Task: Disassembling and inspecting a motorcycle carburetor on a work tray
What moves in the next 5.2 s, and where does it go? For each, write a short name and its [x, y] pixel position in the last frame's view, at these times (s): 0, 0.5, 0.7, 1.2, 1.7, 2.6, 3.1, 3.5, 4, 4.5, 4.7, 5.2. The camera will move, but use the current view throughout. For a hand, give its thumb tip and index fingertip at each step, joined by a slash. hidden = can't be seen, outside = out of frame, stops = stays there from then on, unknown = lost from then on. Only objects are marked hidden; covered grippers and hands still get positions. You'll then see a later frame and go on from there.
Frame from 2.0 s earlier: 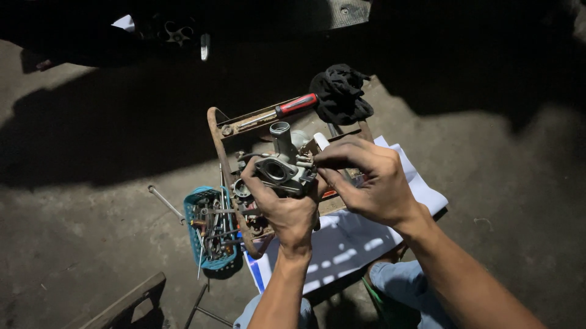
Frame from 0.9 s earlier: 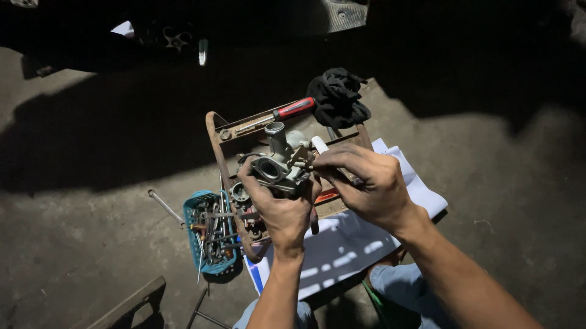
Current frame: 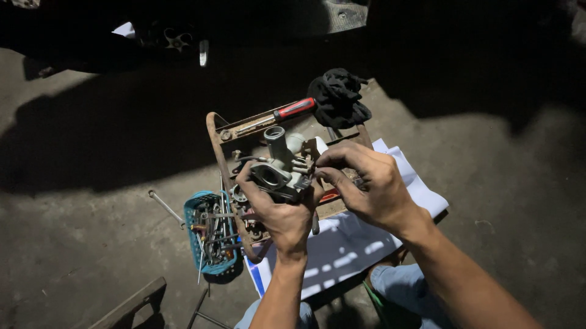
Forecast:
left hand: [322, 175]/[266, 158] [320, 178]/[263, 158] [322, 178]/[265, 161] [317, 167]/[258, 156] [314, 171]/[257, 159] [326, 178]/[260, 159] [322, 178]/[267, 162] [320, 174]/[260, 157] [286, 172]/[270, 154] [301, 178]/[275, 149] [297, 181]/[273, 153] [301, 183]/[281, 155]
right hand: [322, 167]/[320, 163] [321, 167]/[319, 164] [318, 163]/[318, 168] [313, 167]/[312, 167] [309, 161]/[312, 160] [314, 164]/[310, 163] [312, 160]/[315, 162] [307, 166]/[310, 168] [305, 169]/[306, 140] [301, 175]/[300, 156] [300, 183]/[300, 150] [307, 179]/[301, 152]

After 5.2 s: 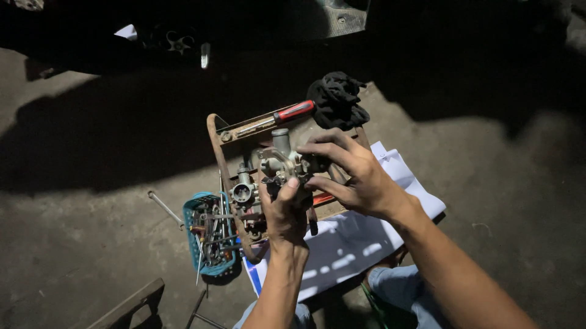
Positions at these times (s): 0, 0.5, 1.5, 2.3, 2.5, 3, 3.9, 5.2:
left hand: [302, 182]/[281, 155] [279, 183]/[294, 178] [303, 188]/[271, 150] [303, 192]/[266, 148] [309, 189]/[269, 148] [320, 192]/[276, 144] [308, 195]/[275, 146] [312, 196]/[283, 151]
right hand: [308, 178]/[302, 151] [306, 173]/[295, 156] [309, 182]/[303, 161] [309, 186]/[307, 167] [311, 175]/[309, 163] [307, 177]/[313, 156] [310, 172]/[312, 155] [310, 177]/[314, 160]

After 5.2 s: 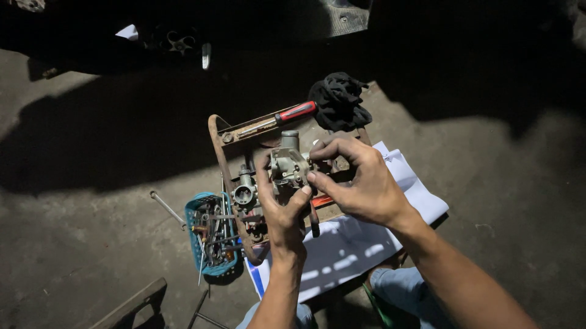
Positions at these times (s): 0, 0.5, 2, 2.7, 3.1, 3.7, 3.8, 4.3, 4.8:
grey metal carburetor with bracket: [290, 167] [288, 166] [260, 159] [233, 162] [259, 159] stops
red and black screwdriver: [280, 117] [280, 117] [280, 117] [280, 117] [280, 117] [291, 116] [304, 114] [374, 193] [360, 210]
left hand: [313, 199]/[283, 154] [312, 192]/[277, 151] [283, 168]/[231, 132] [241, 168]/[226, 155] [282, 173]/[239, 147] [289, 172]/[239, 143] [290, 173]/[240, 144] [281, 169]/[211, 130] [288, 181]/[220, 135]
right hand: [311, 179]/[315, 162] [316, 176]/[315, 157] [323, 201]/[332, 193] [334, 173]/[346, 166] [315, 131]/[312, 108] [322, 125]/[319, 102] [337, 126]/[339, 108] [424, 197]/[437, 163] [409, 207]/[416, 174]

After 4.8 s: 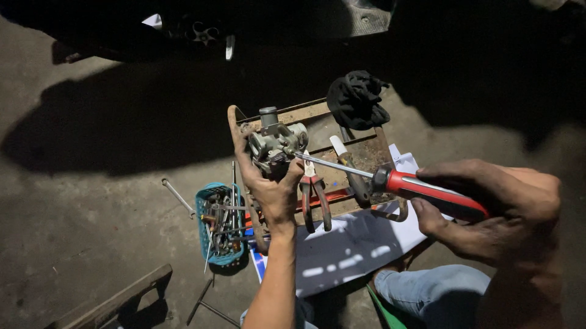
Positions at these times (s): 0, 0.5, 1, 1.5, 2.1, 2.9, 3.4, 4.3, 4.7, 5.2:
red and black screwdriver: [390, 180] [403, 184] [426, 223] [445, 229] [442, 209] [434, 206] [454, 214] [452, 221] [471, 217] [445, 204]
left hand: [304, 169]/[239, 121] [305, 151]/[250, 124] [310, 153]/[241, 117] [308, 154]/[246, 122] [314, 158]/[244, 114] [313, 154]/[255, 122] [313, 152]/[255, 122] [310, 149]/[256, 122] [315, 150]/[256, 123] [313, 153]/[255, 123]
right hand: [422, 204]/[432, 171] [409, 190]/[398, 169] [392, 230]/[433, 160] [411, 227]/[428, 174] [415, 185]/[452, 189] [408, 191]/[439, 181] [397, 215]/[431, 155] [399, 223]/[425, 167] [402, 221]/[439, 152] [425, 212]/[436, 164]

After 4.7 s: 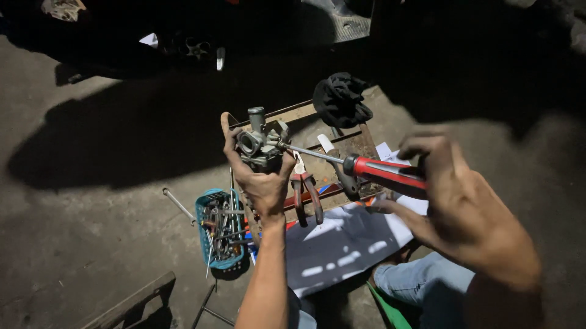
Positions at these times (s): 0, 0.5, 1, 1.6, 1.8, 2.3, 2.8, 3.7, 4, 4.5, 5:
red and black screwdriver: [355, 165] [352, 161] [352, 164] [359, 157] [353, 161] [361, 155] [359, 168] [357, 173] [359, 170] [353, 175] [346, 177]
left hand: [298, 150]/[243, 127] [297, 153]/[241, 127] [293, 150]/[239, 129] [293, 150]/[241, 129] [297, 150]/[241, 130] [295, 148]/[245, 126] [297, 151]/[243, 130] [295, 154]/[245, 131] [297, 160]/[247, 129] [293, 151]/[240, 130] [280, 164]/[237, 140]
right hand: [382, 210]/[410, 142] [404, 201]/[407, 153] [389, 198]/[393, 155] [386, 169]/[404, 134] [393, 194]/[396, 154] [391, 155]/[407, 146] [377, 191]/[378, 161] [367, 196]/[369, 155] [364, 182]/[365, 156] [355, 200]/[356, 156] [351, 189]/[358, 177]

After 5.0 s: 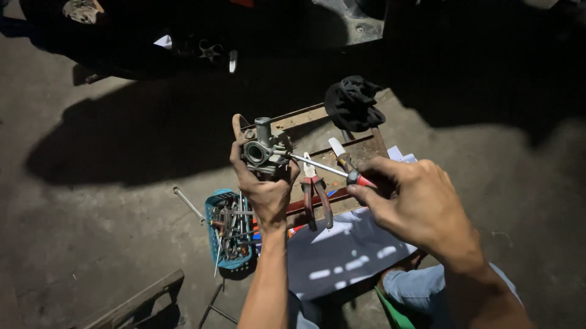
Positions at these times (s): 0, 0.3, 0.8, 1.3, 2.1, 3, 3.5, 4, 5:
grey metal carburetor with bracket: [266, 153] [267, 153] [270, 149] [272, 150] [280, 151] [285, 162] [302, 165] [301, 163] [297, 169]
red and black screwdriver: [353, 178] [357, 176] [353, 168] [359, 169] [356, 139] [345, 134] stops
left hand: [288, 163]/[246, 139] [295, 160]/[249, 142] [296, 163]/[252, 133] [301, 163]/[252, 136] [281, 177]/[257, 141] [263, 176]/[263, 151] [280, 176]/[280, 157] [292, 187]/[279, 159] [262, 192]/[285, 183]
right hand: [358, 190]/[365, 179] [361, 192]/[363, 185] [359, 179]/[361, 159] [364, 184]/[366, 169] [355, 151]/[362, 140] [321, 174]/[336, 123] [296, 197]/[311, 141] [300, 195]/[317, 138] [290, 196]/[319, 137]

